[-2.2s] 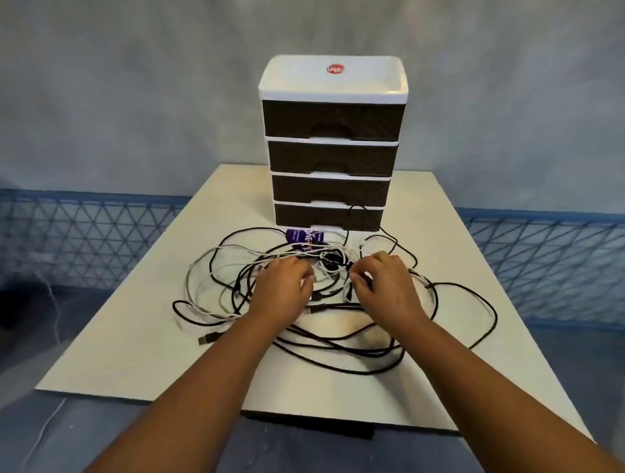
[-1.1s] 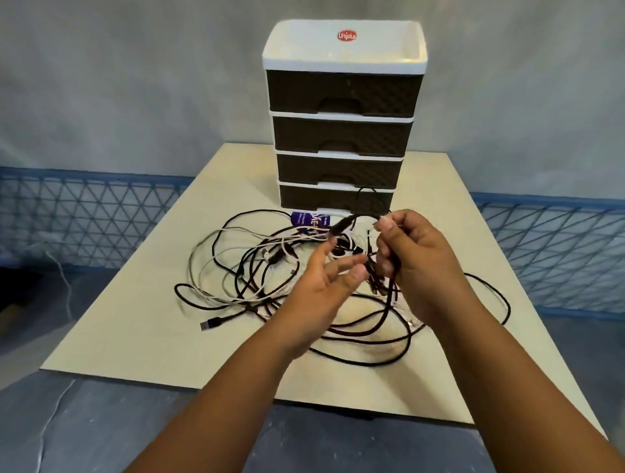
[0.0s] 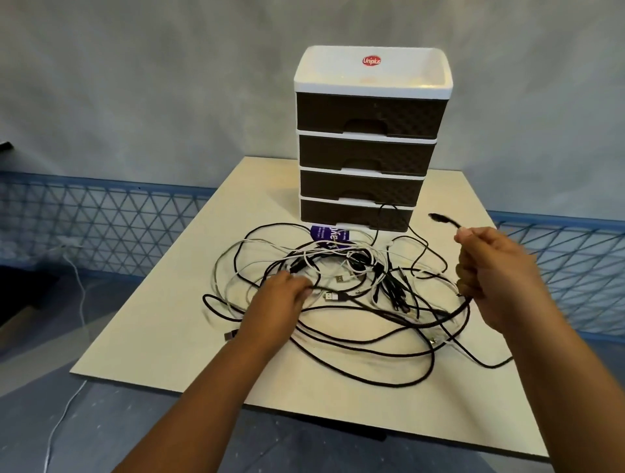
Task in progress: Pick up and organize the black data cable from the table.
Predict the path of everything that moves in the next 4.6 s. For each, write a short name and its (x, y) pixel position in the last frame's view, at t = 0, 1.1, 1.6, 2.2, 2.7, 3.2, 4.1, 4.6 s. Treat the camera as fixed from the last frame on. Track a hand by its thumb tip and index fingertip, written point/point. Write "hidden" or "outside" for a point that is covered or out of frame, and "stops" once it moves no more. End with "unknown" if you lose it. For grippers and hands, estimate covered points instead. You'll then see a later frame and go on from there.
thick black USB cable: (454, 312) (423, 91) (543, 12) (622, 74) (500, 193) (251, 303) (331, 383) (275, 330)
tangle of black and white cables: (337, 278) (349, 283) (343, 283) (349, 277) stops
left hand: (309, 286)/(312, 283) (321, 282)/(320, 257) (290, 269)/(287, 254) (350, 287)/(349, 301) (300, 217)/(332, 238) (190, 278)/(197, 278) (284, 318)/(285, 325) (260, 261)/(276, 267)
right hand: (459, 232)/(459, 241) (359, 128)/(347, 155) outside/(512, 21) outside/(611, 65) (445, 205)/(422, 233) (343, 435)/(304, 398) (317, 366)/(308, 376) (271, 327)/(259, 341)

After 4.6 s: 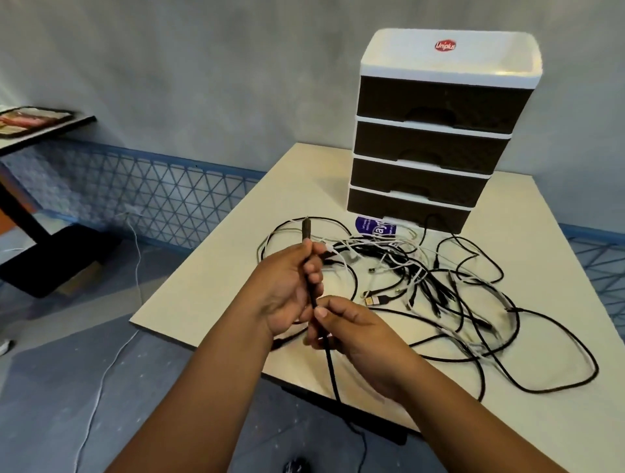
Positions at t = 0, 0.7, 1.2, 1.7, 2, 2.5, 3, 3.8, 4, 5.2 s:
thick black USB cable: (317, 312) (289, 277) (300, 267) (291, 268) (277, 262) (268, 243) (278, 272) (314, 260) (311, 261) (329, 369)
black multi-head charging cable: hidden (352, 260) (376, 122) (294, 233) (271, 249) (258, 236) (286, 246) (345, 290) (346, 301) (321, 435)
left hand: (310, 242)/(325, 250) (308, 228)/(312, 234) (320, 213)/(331, 219) (321, 196)/(321, 204) (311, 199)/(310, 206) (284, 166)/(285, 181) (313, 177)/(330, 201) (318, 174)/(341, 181) (311, 159)/(322, 170) (385, 272)/(374, 281)
right hand: (314, 308)/(301, 319) (343, 218)/(329, 228) (384, 112)/(363, 132) (290, 244)/(290, 264) (358, 204)/(351, 196) (343, 209)/(345, 202) (354, 160)/(345, 159) (322, 220)/(318, 232) (320, 238)/(322, 263) (390, 300)/(388, 299)

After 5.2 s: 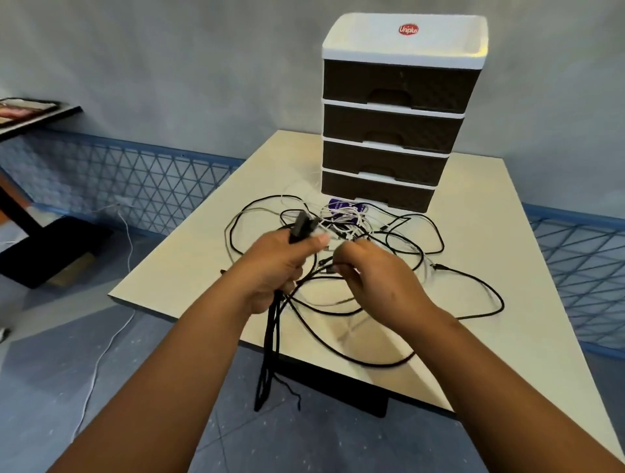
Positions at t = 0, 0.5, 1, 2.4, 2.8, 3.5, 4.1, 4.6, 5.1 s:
thick black USB cable: (276, 322) (273, 277) (270, 277) (265, 232) (236, 241) (209, 319) (144, 397) (168, 472) (191, 367)
black multi-head charging cable: (266, 375) (291, 302) (285, 302) (293, 224) (267, 248) (219, 363) (175, 431) outside (202, 415)
left hand: (328, 237)/(320, 246) (315, 165)/(314, 183) (313, 182)/(318, 195) (260, 90)/(270, 119) (265, 100)/(265, 132) (267, 220)/(290, 215) (165, 218)/(166, 248) (173, 257)/(182, 308) (133, 195)/(141, 235)
right hand: (336, 263)/(335, 264) (378, 254)/(381, 259) (415, 157)/(407, 160) (370, 264)/(376, 245) (344, 182)/(331, 162) (308, 242)/(300, 238) outside outside/(263, 388) (199, 412)/(195, 415)

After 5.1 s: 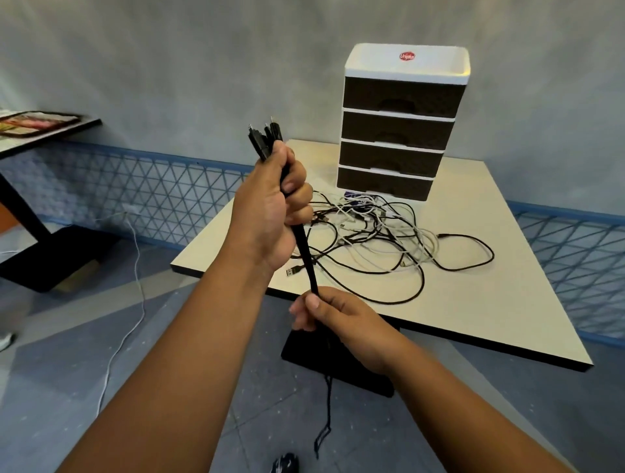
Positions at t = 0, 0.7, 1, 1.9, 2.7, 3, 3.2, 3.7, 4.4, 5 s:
thick black USB cable: (306, 258) (270, 227) (272, 227) (294, 219) (309, 230) (307, 237) (306, 229) (303, 228) (305, 228) (286, 223)
black multi-head charging cable: (314, 288) (270, 259) (265, 255) (296, 242) (300, 263) (299, 272) (298, 262) (296, 260) (295, 254) (286, 252)
black multi-head charging cable: (391, 302) (318, 250) (379, 193) (312, 249) (358, 227) (316, 219) (321, 227) (336, 246) (324, 245) (302, 229)
left hand: (281, 144)/(293, 164) (271, 158)/(273, 166) (289, 163)/(292, 171) (336, 172)/(335, 185) (320, 155)/(329, 181) (318, 171)/(321, 177) (327, 168)/(331, 178) (323, 166)/(323, 179) (313, 155)/(335, 167) (299, 145)/(289, 160)
right hand: (307, 292)/(291, 310) (316, 244)/(315, 256) (356, 144)/(343, 151) (339, 164)/(335, 171) (333, 180)/(327, 175) (321, 233)/(326, 230) (345, 188)/(339, 199) (341, 148)/(345, 158) (318, 151)/(320, 156) (353, 273)/(349, 274)

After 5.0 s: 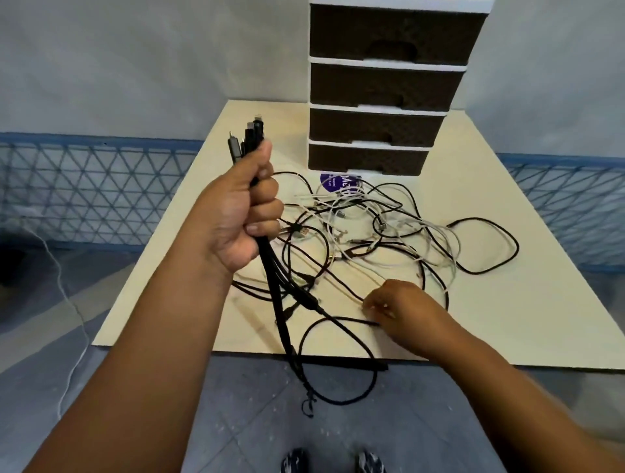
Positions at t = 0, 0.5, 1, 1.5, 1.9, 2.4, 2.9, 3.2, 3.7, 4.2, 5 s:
thick black USB cable: (273, 288) (295, 314) (304, 321) (329, 342) (347, 358) (349, 424) (348, 472) outside (433, 396) (310, 301) (242, 277)
black multi-head charging cable: (286, 341) (296, 358) (307, 366) (332, 379) (357, 389) outside outside outside (448, 443) (328, 341) (236, 340)
black multi-head charging cable: (305, 298) (320, 338) (325, 350) (370, 389) (382, 407) (359, 442) outside outside (452, 451) (336, 359) (248, 310)
black braided USB cable: (352, 293) (352, 293) (352, 293) (352, 293) (352, 293) (352, 293) (352, 293) (352, 293) (352, 293) (352, 293) (337, 211)
left hand: (270, 144)/(260, 179) (325, 190)/(310, 215) (336, 202)/(323, 226) (367, 207)/(387, 244) (396, 231)/(397, 259) (403, 264)/(419, 288) (390, 257)/(405, 301) (434, 255)/(431, 327) (434, 237)/(454, 267) (276, 183)/(295, 186) (251, 187)/(256, 203)
right hand: (366, 309)/(360, 307) (435, 294)/(446, 303) (456, 289)/(452, 295) (515, 219)/(499, 193) (419, 288)/(406, 264) (430, 204)/(417, 191) (416, 394)/(401, 404) (422, 402)/(374, 390) (389, 430)/(435, 468) (323, 349)/(299, 362) (335, 210)/(331, 216)

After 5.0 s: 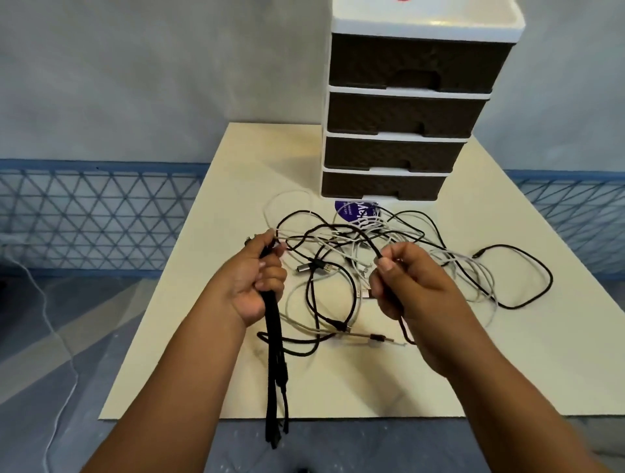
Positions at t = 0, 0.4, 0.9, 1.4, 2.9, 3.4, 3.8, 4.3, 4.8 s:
thick black USB cable: (272, 332) (283, 339) (286, 343) (312, 337) (353, 332) (368, 356) (406, 398) outside outside
black multi-head charging cable: (272, 410) (276, 409) (283, 409) (307, 407) (359, 410) (377, 433) (420, 461) outside outside
black multi-head charging cable: (282, 371) (287, 381) (293, 387) (321, 382) (364, 377) (379, 395) (420, 436) outside outside
black braided USB cable: (381, 258) (354, 403) (405, 312) (338, 423) outside outside outside outside outside
left hand: (277, 229)/(284, 247) (313, 230)/(319, 252) (313, 232)/(339, 259) (341, 230)/(344, 251) (346, 216)/(352, 242) (359, 225)/(366, 253) (381, 256)/(397, 290) (422, 310)/(444, 354) (515, 338)/(535, 398)
right hand: (380, 258)/(378, 266) (336, 280)/(320, 306) (375, 228)/(361, 226) (354, 266)/(338, 291) (430, 305)/(435, 318) (480, 326)/(478, 335) (482, 363)/(504, 372) (597, 412)/(594, 424) outside

